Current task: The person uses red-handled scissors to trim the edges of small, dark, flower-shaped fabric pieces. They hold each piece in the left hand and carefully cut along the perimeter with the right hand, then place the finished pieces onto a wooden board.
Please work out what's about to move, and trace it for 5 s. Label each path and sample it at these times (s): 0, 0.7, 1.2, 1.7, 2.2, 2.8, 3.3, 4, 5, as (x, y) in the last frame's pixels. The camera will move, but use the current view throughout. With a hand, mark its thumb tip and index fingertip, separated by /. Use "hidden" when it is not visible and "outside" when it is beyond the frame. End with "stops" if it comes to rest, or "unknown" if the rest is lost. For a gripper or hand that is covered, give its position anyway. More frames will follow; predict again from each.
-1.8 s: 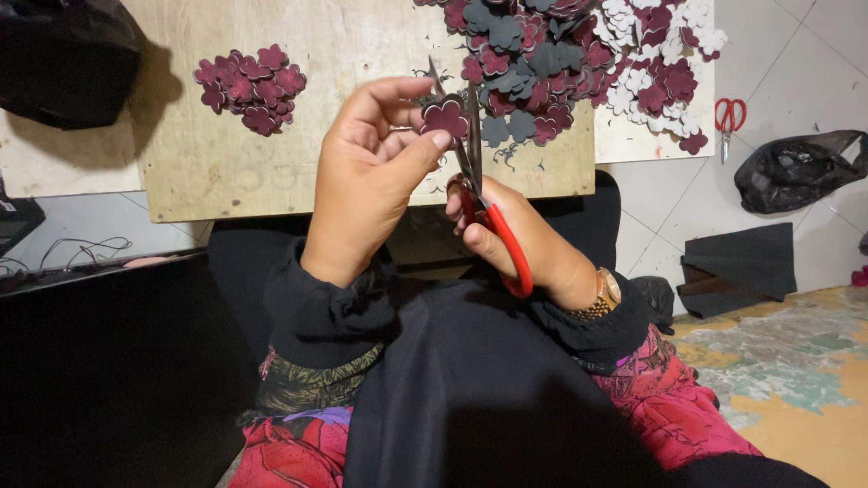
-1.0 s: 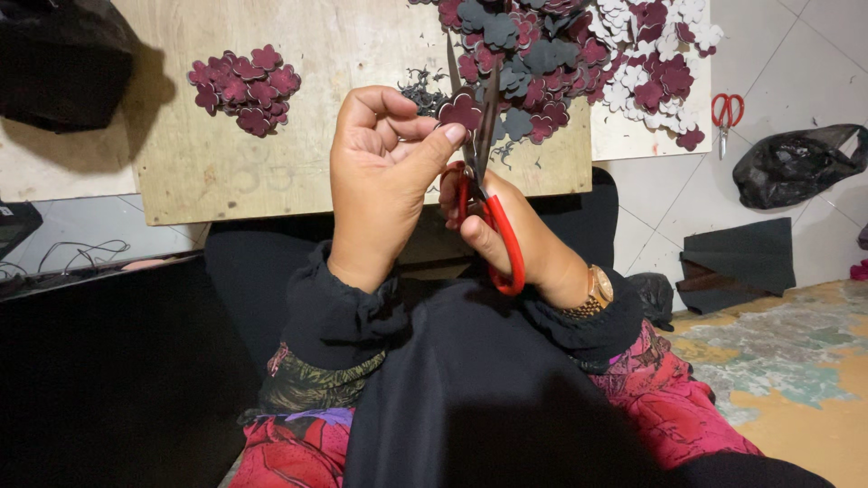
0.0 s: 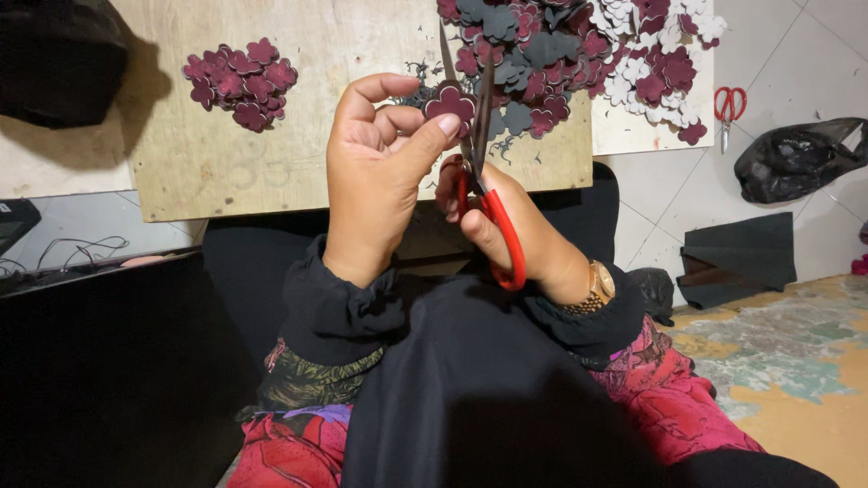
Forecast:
red-handled scissors: (476, 179) (448, 182) (474, 158) (471, 162) (480, 162) (483, 173) (482, 178) (490, 164) (496, 169)
maroon fabric flower: (449, 110) (418, 111) (444, 86) (438, 89) (443, 89) (440, 101) (440, 109) (459, 102) (478, 134)
left hand: (444, 121)/(413, 79) (415, 130)/(369, 95) (445, 99)/(397, 69) (439, 103)/(391, 75) (445, 105)/(402, 67) (441, 116)/(398, 70) (439, 120)/(391, 72) (461, 110)/(427, 76) (474, 128)/(469, 122)
right hand: (472, 222)/(448, 195) (425, 235)/(414, 184) (462, 198)/(447, 168) (468, 197)/(448, 181) (478, 202)/(461, 185) (493, 209)/(471, 208) (488, 216)/(478, 218) (502, 200)/(460, 186) (509, 218)/(454, 179)

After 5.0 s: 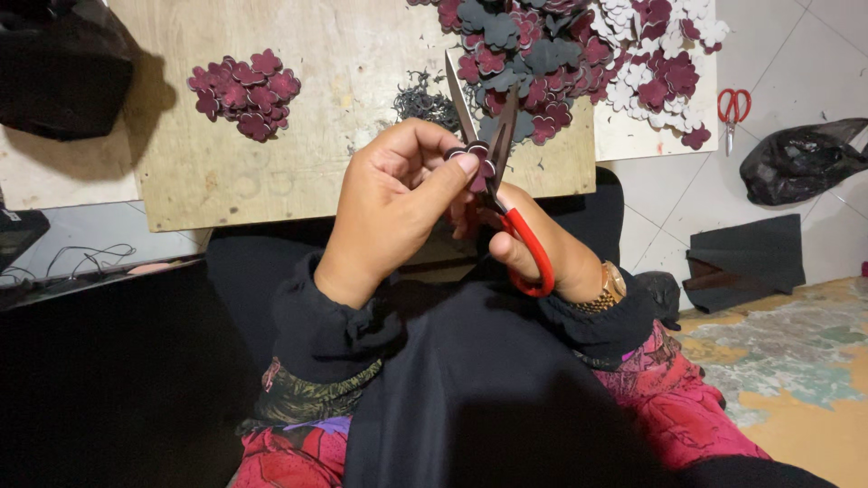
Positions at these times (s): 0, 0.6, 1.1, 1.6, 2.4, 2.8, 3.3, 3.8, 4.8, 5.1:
red-handled scissors: (491, 198) (491, 202) (479, 192) (480, 184) (464, 199) (462, 199) (463, 198) stops
maroon fabric flower: (472, 165) (474, 175) (464, 162) (449, 159) (413, 155) (427, 150) (431, 145) (433, 144) stops
left hand: (468, 160)/(463, 154) (463, 166)/(456, 167) (452, 159)/(449, 154) (434, 153)/(429, 142) (423, 164)/(420, 134) (431, 162)/(422, 142) (434, 157)/(416, 142) stops
right hand: (505, 249)/(451, 205) (496, 262)/(443, 204) (482, 248)/(438, 187) (485, 228)/(448, 209) (455, 255)/(434, 207) (449, 257)/(432, 211) (452, 253)/(431, 200) (458, 247)/(442, 211) (476, 254)/(443, 223) (475, 250)/(443, 217)

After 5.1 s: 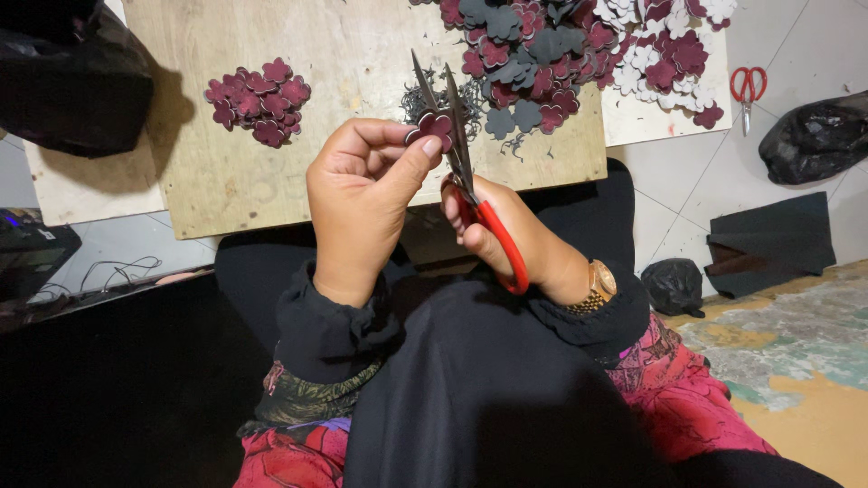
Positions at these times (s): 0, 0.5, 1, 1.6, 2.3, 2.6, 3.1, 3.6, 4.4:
maroon fabric flower: (431, 133) (425, 134) (420, 141) (431, 160) (432, 160) (447, 172) (460, 166) (457, 168) (437, 164)
left hand: (428, 146)/(413, 136) (421, 145)/(409, 134) (416, 146)/(407, 135) (430, 167)/(407, 142) (430, 168)/(416, 154) (444, 178)/(435, 169) (451, 169)/(445, 168) (448, 167)/(439, 163) (429, 160)/(423, 155)
right hand: (476, 239)/(445, 210) (481, 236)/(455, 217) (478, 241)/(470, 232) (486, 251)/(443, 223) (490, 249)/(449, 230) (499, 259)/(446, 228) (497, 244)/(448, 215) (492, 238)/(453, 213) (486, 237)/(472, 226)

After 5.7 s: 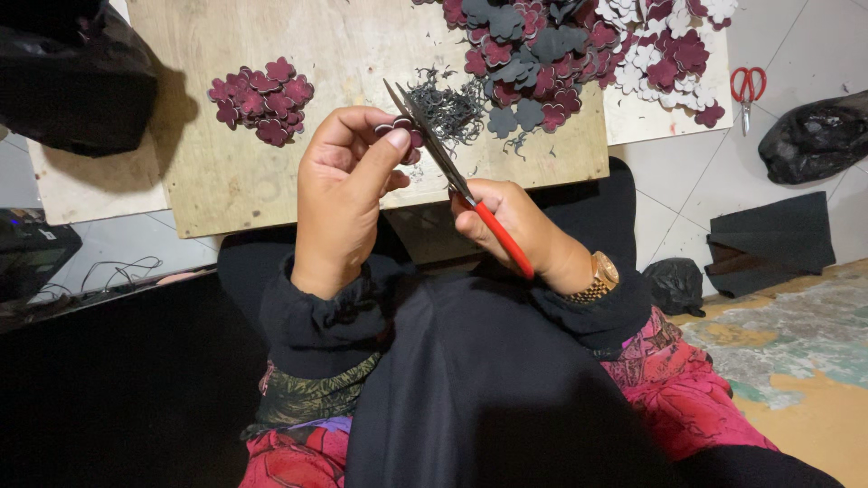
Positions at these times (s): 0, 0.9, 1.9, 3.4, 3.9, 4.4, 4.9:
maroon fabric flower: (399, 140) (422, 130) (409, 128) (422, 137) (422, 135) (421, 134) (417, 122)
left hand: (398, 136)/(394, 122) (421, 131)/(408, 114) (404, 132)/(369, 88) (424, 143)/(385, 88) (423, 141)/(387, 87) (425, 140)/(389, 87) (420, 133)/(380, 75)
right hand: (458, 223)/(467, 226) (466, 219)/(445, 200) (465, 225)/(450, 212) (474, 222)/(448, 210) (476, 228)/(448, 208) (475, 228)/(449, 207) (470, 224)/(451, 206)

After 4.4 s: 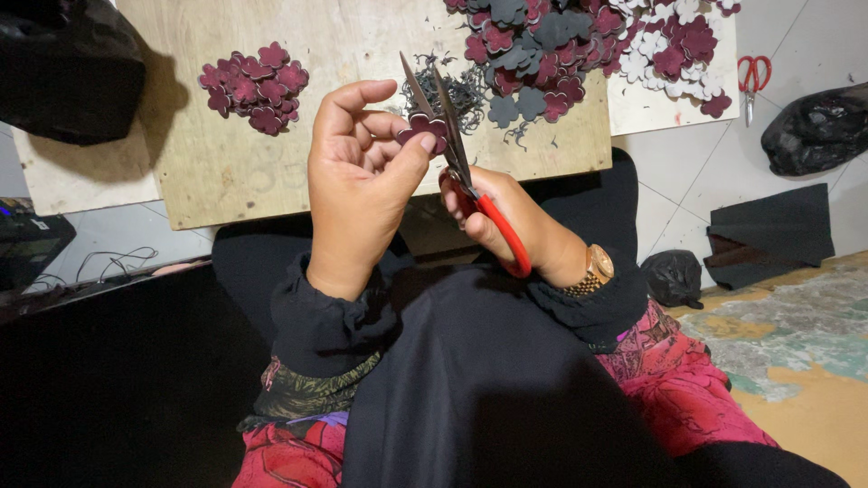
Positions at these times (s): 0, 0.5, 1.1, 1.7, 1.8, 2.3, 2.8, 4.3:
maroon fabric flower: (423, 134) (419, 123) (418, 131) (432, 141) (435, 144) (448, 153) (458, 154) (441, 152)
left hand: (427, 141)/(392, 87) (422, 134)/(383, 76) (416, 137)/(374, 78) (425, 148)/(390, 92) (430, 150)/(398, 95) (450, 160)/(437, 139) (451, 152)/(448, 157) (435, 140)/(432, 142)
right hand: (476, 228)/(450, 206) (471, 224)/(452, 205) (475, 227)/(463, 219) (481, 233)/(443, 220) (479, 238)/(438, 214) (495, 233)/(443, 200) (489, 222)/(447, 195) (474, 224)/(457, 211)

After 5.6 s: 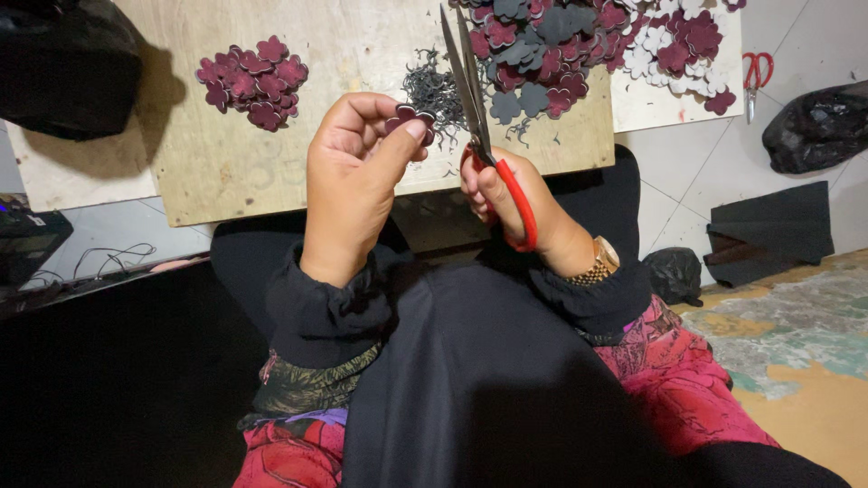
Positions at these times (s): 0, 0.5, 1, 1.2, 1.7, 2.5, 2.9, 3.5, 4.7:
red-handled scissors: (486, 152) (477, 167) (469, 179) (469, 183) (468, 179) (475, 165) (563, 100) (603, 90) (592, 86)
maroon fabric flower: (410, 125) (403, 127) (416, 136) (416, 138) (412, 137) (419, 127) (411, 89) (310, 79) (290, 68)
left hand: (416, 126)/(403, 108) (416, 124)/(410, 102) (425, 140)/(396, 106) (425, 143)/(393, 109) (424, 143)/(397, 108) (414, 124)/(409, 105) (364, 96)/(392, 67) (315, 91)/(306, 79) (479, 158)/(405, 51)
right hand: (486, 175)/(472, 190) (475, 209)/(463, 199) (472, 227)/(455, 203) (469, 229)/(466, 208) (466, 229)/(468, 206) (477, 202)/(456, 185) (568, 104)/(518, 117) (578, 86)/(554, 107) (560, 81)/(542, 103)

